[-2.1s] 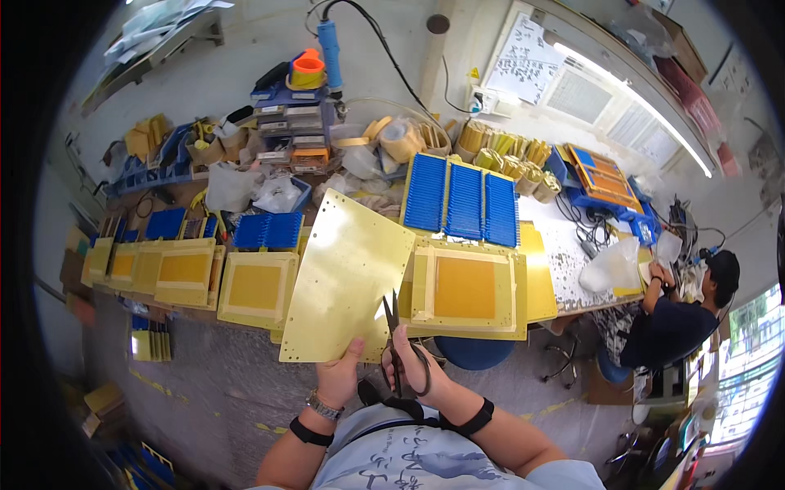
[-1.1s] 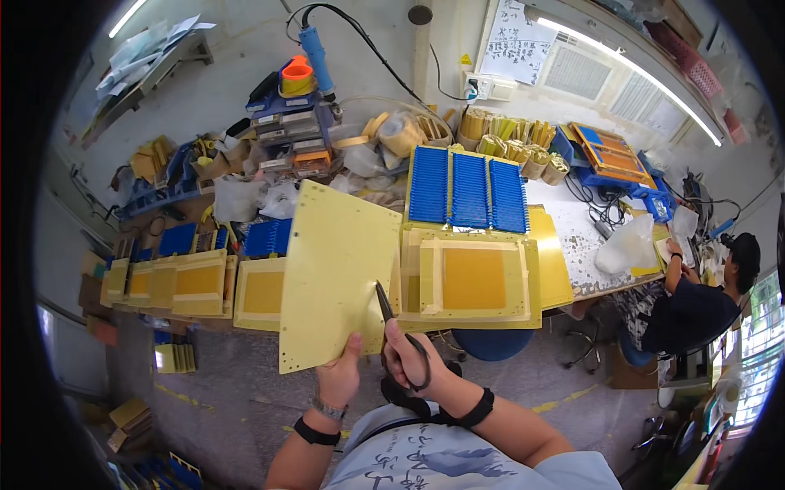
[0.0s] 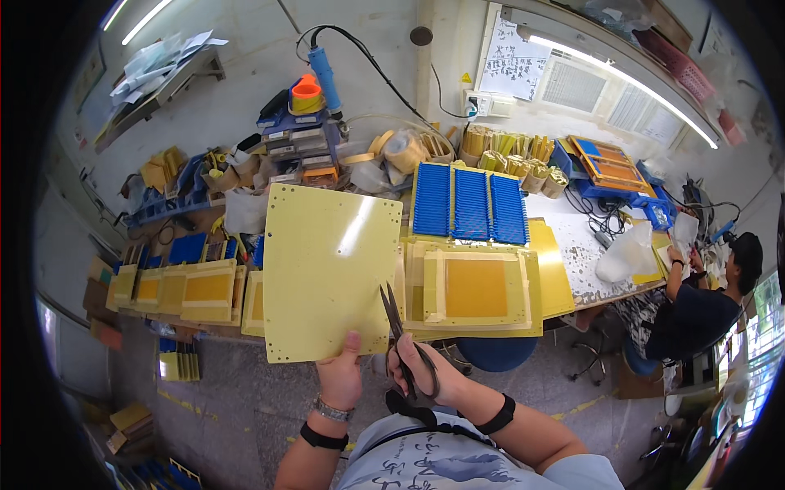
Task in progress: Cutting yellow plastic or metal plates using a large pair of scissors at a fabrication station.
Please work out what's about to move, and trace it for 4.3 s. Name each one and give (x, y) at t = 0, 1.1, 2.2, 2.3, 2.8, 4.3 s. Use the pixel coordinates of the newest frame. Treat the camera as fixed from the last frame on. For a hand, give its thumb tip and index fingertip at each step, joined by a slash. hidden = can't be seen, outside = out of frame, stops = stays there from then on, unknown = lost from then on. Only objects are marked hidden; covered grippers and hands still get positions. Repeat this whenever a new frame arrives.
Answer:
yellow plate with drilled holes: (331, 276) (349, 277) (350, 296) (331, 290) (349, 281) (342, 281)
large black scissors: (402, 339) (411, 338) (432, 315) (421, 325) (409, 335) (406, 333)
left hand: (352, 333)/(349, 317) (370, 337)/(369, 323) (353, 346)/(349, 333) (349, 344)/(345, 332) (365, 336)/(364, 323) (357, 333)/(354, 321)
right hand: (406, 334)/(399, 372) (413, 323)/(407, 368) (423, 307)/(428, 353) (421, 311)/(427, 357) (409, 321)/(408, 365) (405, 316)/(411, 359)

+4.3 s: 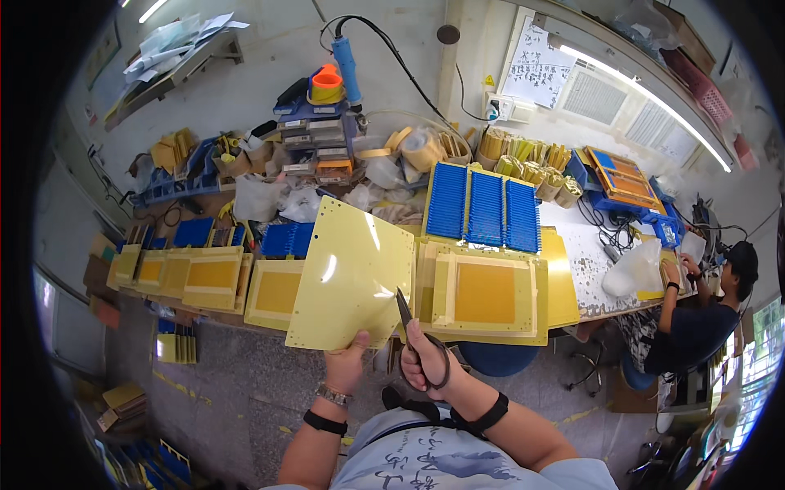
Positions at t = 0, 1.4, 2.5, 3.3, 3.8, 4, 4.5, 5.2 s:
yellow plate with drilled holes: (352, 278) (334, 262) (356, 265) (356, 283) (353, 285) (349, 279) (342, 272) (356, 270)
left hand: (364, 332)/(361, 319) (342, 317)/(340, 305) (372, 325)/(373, 315) (376, 339)/(374, 323) (377, 341)/(374, 329) (364, 333)/(361, 322) (356, 328)/(353, 313) (370, 326)/(369, 314)

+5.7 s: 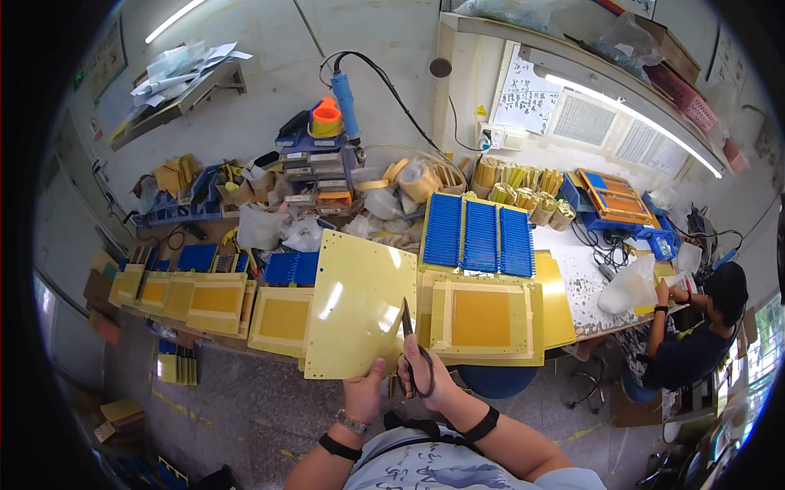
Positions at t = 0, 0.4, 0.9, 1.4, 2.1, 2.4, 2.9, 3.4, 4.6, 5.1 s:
left hand: (380, 360)/(379, 346) (377, 359)/(373, 345) (375, 362)/(372, 349) (380, 362)/(380, 350) (381, 360)/(379, 346) (371, 355)/(369, 344) (364, 352)/(361, 342) (365, 353)/(361, 343) (368, 352)/(366, 340) (374, 354)/(367, 342)
right hand: (413, 334)/(404, 372) (408, 335)/(403, 375) (411, 336)/(407, 374) (417, 328)/(405, 368) (409, 325)/(398, 363) (404, 330)/(402, 366) (409, 326)/(404, 367) (406, 328)/(398, 367) (402, 332)/(389, 369) (386, 340)/(400, 371)

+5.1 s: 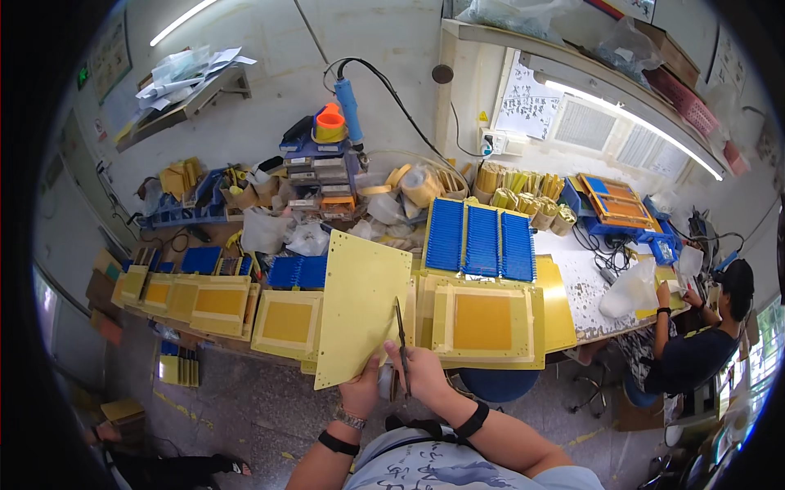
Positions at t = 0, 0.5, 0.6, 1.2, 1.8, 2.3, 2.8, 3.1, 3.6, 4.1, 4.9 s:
yellow plate with drilled holes: (363, 304) (350, 304) (357, 304) (348, 297) (355, 298) (364, 303) (367, 311) (365, 309) (364, 314) (366, 304) (353, 300)
large black scissors: (404, 345) (407, 342) (410, 340) (404, 346) (407, 343) (414, 334) (415, 338) (415, 337) (417, 337) (417, 336) (411, 340)
left hand: (376, 357)/(370, 345) (366, 353)/(360, 342) (364, 351)/(358, 340) (361, 348)/(358, 335) (366, 350)/(363, 335) (382, 356)/(385, 344) (385, 361)/(383, 348) (384, 363)/(382, 349) (382, 361)/(379, 348) (380, 357)/(380, 346) (359, 350)/(358, 342)
right hand: (388, 342)/(401, 373) (414, 318)/(407, 360) (419, 315)/(411, 356) (409, 332)/(404, 374) (406, 336)/(400, 372) (417, 319)/(403, 356) (416, 323)/(407, 364) (420, 319)/(409, 357) (420, 318)/(413, 358) (420, 319)/(405, 357) (412, 328)/(411, 369)

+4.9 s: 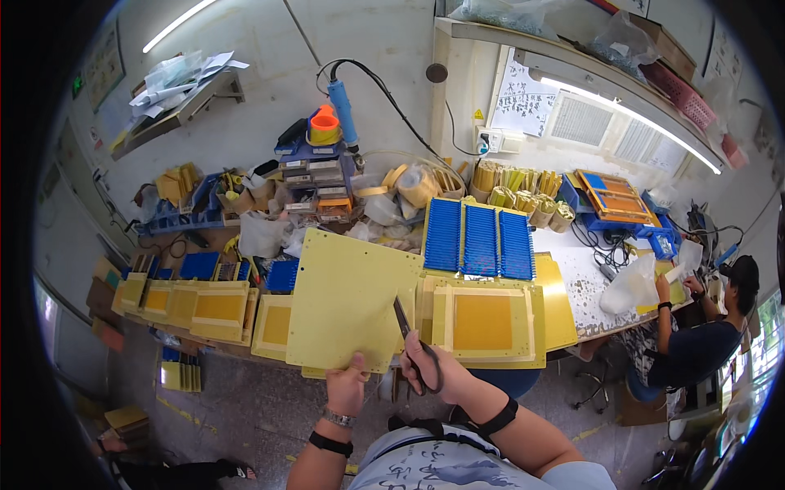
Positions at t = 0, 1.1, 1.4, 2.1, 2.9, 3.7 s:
yellow plate with drilled holes: (352, 303) (354, 300) (349, 301) (348, 306) (291, 478) hidden
large black scissors: (411, 342) (416, 333) (418, 338) (426, 342) (340, 464) hidden
left hand: (359, 352)/(358, 344) (366, 354)/(362, 340) (363, 354)/(359, 340) (363, 361)/(363, 350) outside/(323, 486) outside
right hand: (412, 330)/(412, 371) (421, 319)/(410, 363) (425, 320)/(413, 367) (435, 319)/(422, 366) (318, 448)/(351, 470) unknown

